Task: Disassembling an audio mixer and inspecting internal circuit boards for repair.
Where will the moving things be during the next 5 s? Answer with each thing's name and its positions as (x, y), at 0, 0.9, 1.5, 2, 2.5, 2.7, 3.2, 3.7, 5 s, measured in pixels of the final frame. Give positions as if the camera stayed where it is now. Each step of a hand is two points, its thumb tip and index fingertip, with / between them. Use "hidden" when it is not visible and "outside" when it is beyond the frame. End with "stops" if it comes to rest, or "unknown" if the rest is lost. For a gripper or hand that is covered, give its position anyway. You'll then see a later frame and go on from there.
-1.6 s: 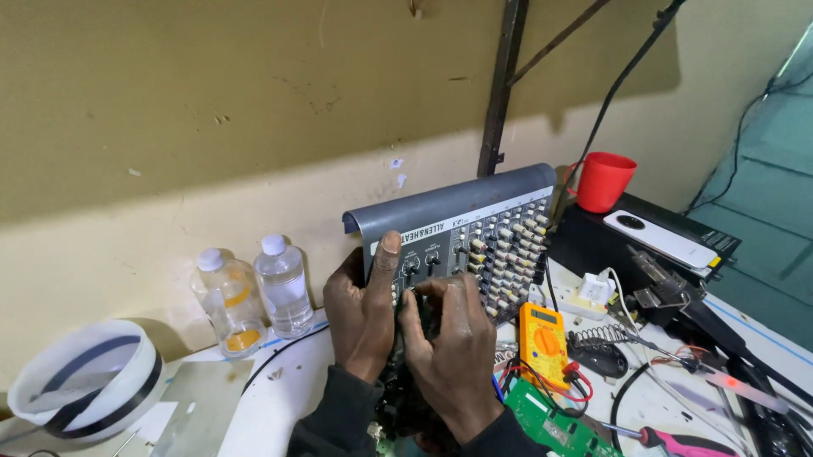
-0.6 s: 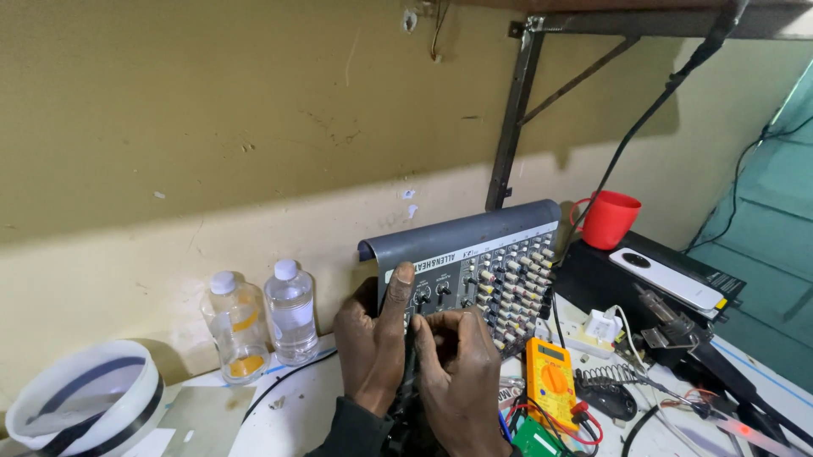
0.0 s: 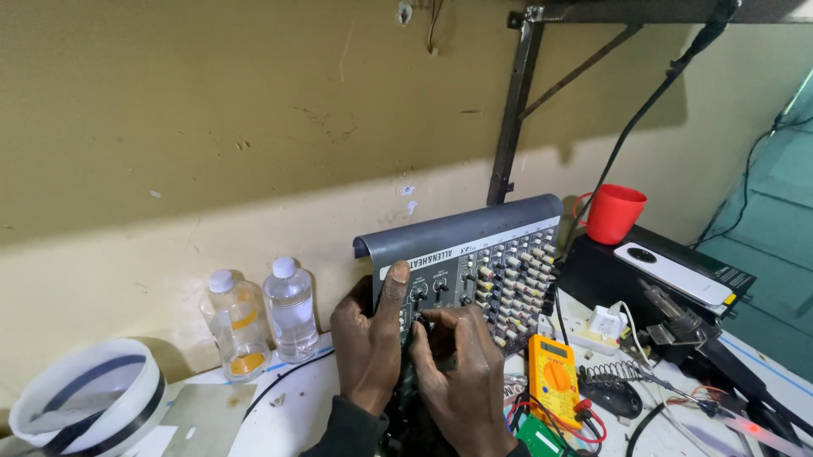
left hand: (402, 266)/(410, 262) (401, 267)/(380, 324) (400, 269)/(409, 296) (401, 271)/(379, 323) (385, 272)/(387, 317) (387, 274)/(389, 320) (386, 270)/(383, 316) (406, 277)/(410, 274) (415, 307)/(358, 301)
right hand: (417, 326)/(427, 317) (416, 319)/(430, 329) (416, 325)/(428, 319) (418, 320)/(423, 347) (417, 326)/(430, 322) (418, 323)/(427, 325) (421, 336)/(427, 324) (473, 390)/(476, 387) (474, 378)/(412, 395)

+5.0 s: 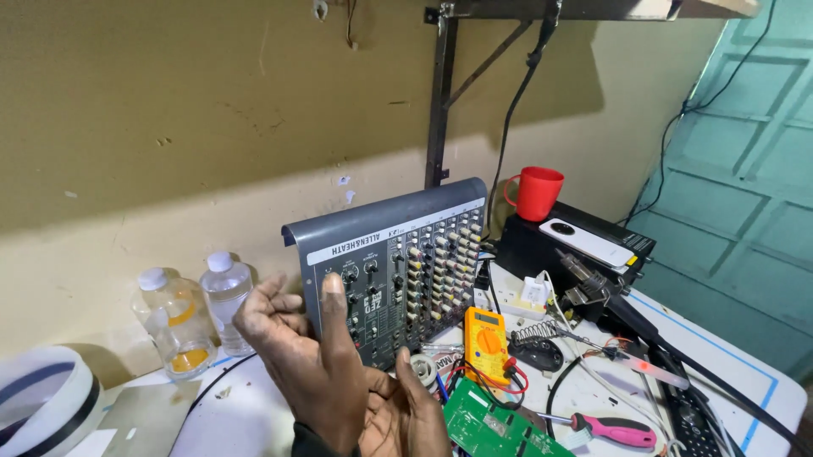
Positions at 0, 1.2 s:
grey Allen & Heath audio mixer: (391, 286) (458, 302)
left hand: (329, 286)/(280, 285) (441, 319)/(402, 291)
right hand: (402, 351)/(344, 372) (549, 357)/(547, 356)

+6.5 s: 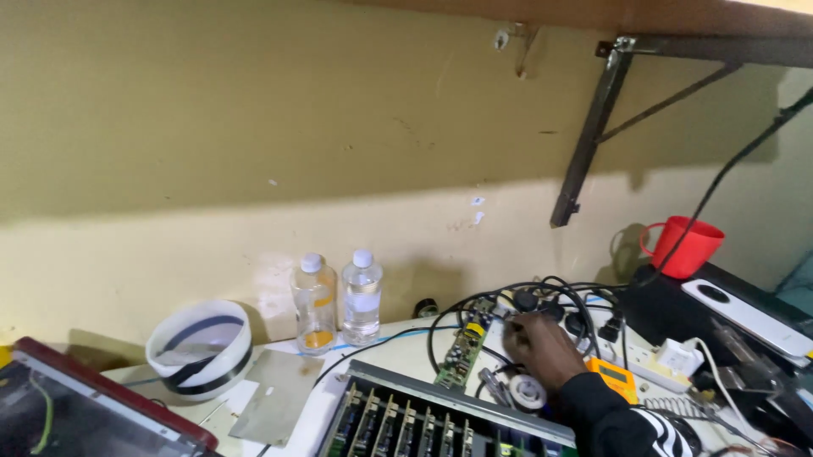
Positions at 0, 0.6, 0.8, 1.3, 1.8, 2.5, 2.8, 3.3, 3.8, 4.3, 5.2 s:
grey ribbon cable with black connectors: (503, 317) (506, 295) (524, 283) (522, 386) (484, 421) (488, 430) (483, 447) (482, 448) (484, 449) (480, 456) outside
right hand: (507, 338)/(511, 341) (527, 280)/(529, 283) (568, 254)/(562, 245) (581, 357)/(551, 330) (556, 447)/(541, 401) (562, 448)/(548, 427) outside/(559, 445) outside outside (661, 388)/outside outside

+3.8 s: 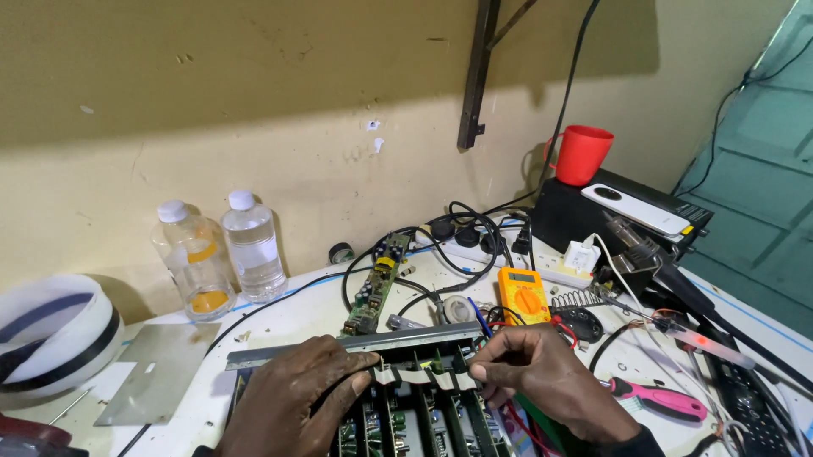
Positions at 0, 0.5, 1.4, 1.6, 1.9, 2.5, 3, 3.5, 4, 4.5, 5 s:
grey ribbon cable with black connectors: (394, 376) (391, 384) (378, 387) (377, 386) (376, 385) (300, 384) (300, 391) (298, 393) (410, 404) (370, 401) (372, 402)
large flat green circuit board: (544, 419) (532, 398) (563, 395) stops
left hand: (364, 378)/(378, 356) (363, 390)/(379, 373) (359, 388)/(368, 371) (358, 387)/(369, 368) (358, 385)/(369, 367) (406, 424)/(441, 385) (425, 405)/(439, 386) (395, 421)/(428, 397) (388, 415)/(411, 386) (359, 413)/(376, 401) (356, 413)/(367, 392)
right hand: (469, 372)/(476, 374) (550, 272)/(566, 340) (447, 405)/(449, 394) (451, 395)/(444, 394) (459, 389)/(440, 399) (465, 419)/(439, 396) (462, 407)/(450, 394) (461, 405)/(449, 395) (428, 409)/(418, 406) (386, 404)/(379, 405) (411, 406)/(404, 415)

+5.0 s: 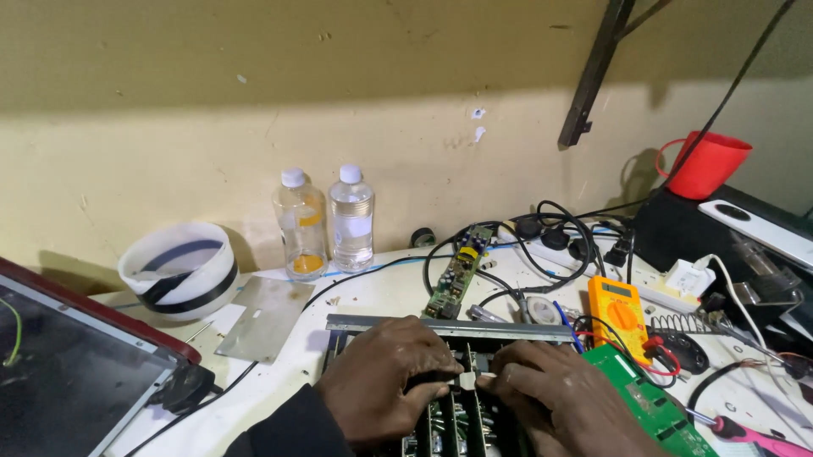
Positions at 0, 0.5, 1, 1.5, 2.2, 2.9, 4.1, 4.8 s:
grey ribbon cable with black connectors: (465, 380) (467, 376) (453, 368) (449, 373) (451, 373) (414, 373) (426, 359) (400, 375)
left hand: (450, 387)/(462, 369) (451, 381)/(459, 379) (447, 383)/(453, 370) (446, 371)/(449, 366) (429, 385)/(454, 378) (414, 377)/(425, 357) (409, 389)/(422, 378) (395, 373)/(400, 368)
right hand: (503, 392)/(493, 399) (515, 401)/(479, 383) (466, 390)/(462, 373) (452, 384)/(452, 371) (474, 393)/(466, 393) (424, 379)/(433, 374) (455, 397)/(451, 387) (409, 384)/(412, 369)

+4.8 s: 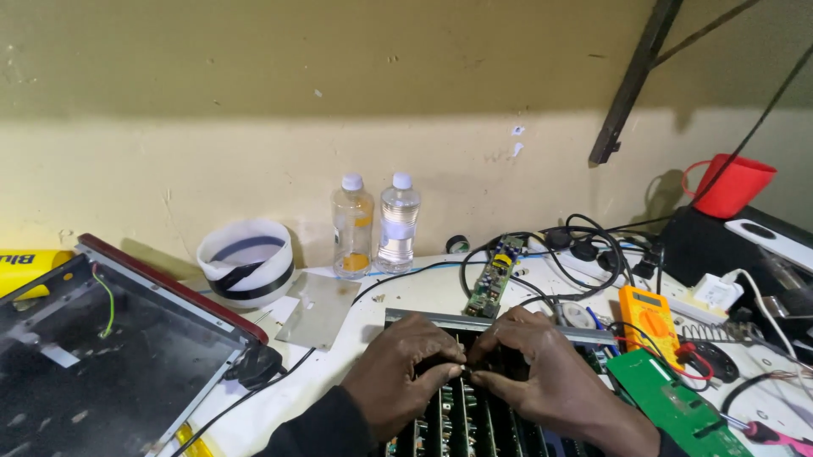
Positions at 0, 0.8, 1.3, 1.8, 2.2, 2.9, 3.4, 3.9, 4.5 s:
grey ribbon cable with black connectors: (462, 368) (469, 360) (466, 364) (464, 353) (450, 360) (447, 358) (447, 358) (441, 360) (413, 358)
left hand: (459, 366)/(462, 363) (470, 365)/(469, 369) (466, 363)/(466, 368) (442, 363)/(449, 363) (442, 369)/(452, 352) (445, 361)/(445, 359) (448, 360)/(440, 357) (427, 372)/(438, 369) (412, 365)/(418, 351)
right hand: (471, 377)/(473, 364) (478, 366)/(476, 362) (474, 368)/(475, 355) (500, 373)/(487, 374) (495, 375)/(480, 387) (448, 363)/(456, 359) (449, 358)/(455, 362) (465, 373)/(448, 372) (424, 370)/(423, 348)

